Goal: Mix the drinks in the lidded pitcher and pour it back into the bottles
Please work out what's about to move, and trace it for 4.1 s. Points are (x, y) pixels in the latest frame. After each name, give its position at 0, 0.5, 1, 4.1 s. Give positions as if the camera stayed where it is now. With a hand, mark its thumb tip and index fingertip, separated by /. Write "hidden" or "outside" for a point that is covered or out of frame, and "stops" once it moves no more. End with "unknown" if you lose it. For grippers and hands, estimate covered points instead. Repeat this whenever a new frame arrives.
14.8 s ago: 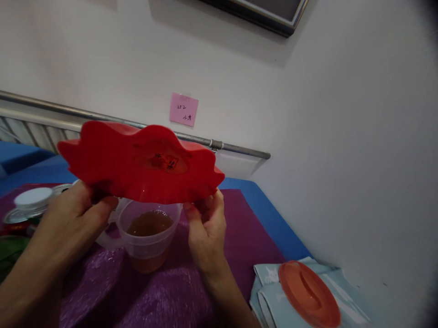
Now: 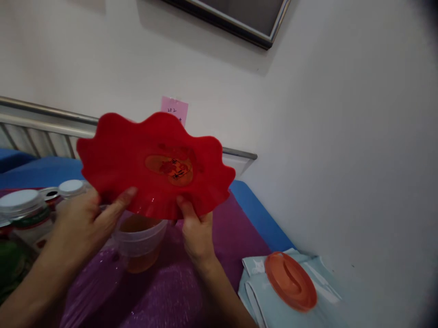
red scalloped plastic plate: (157, 168) (163, 167) (202, 158) (188, 229)
orange pitcher lid: (290, 282) (290, 282) (290, 282) (121, 192)
left hand: (133, 188)/(127, 196) (144, 203)/(138, 181) (143, 214)/(144, 196) (124, 204)/(120, 160)
right hand: (180, 194)/(177, 190) (183, 193)/(181, 185) (199, 190)/(201, 189) (177, 244)/(173, 227)

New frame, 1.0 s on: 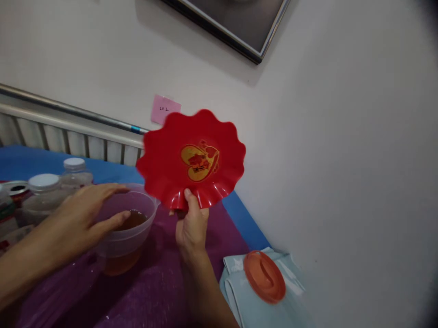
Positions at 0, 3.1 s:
red scalloped plastic plate: (192, 160) (174, 229)
orange pitcher lid: (264, 277) (106, 190)
left hand: (128, 213)/(129, 195) (109, 202)/(107, 157)
right hand: (187, 191)/(189, 190) (161, 244)/(159, 227)

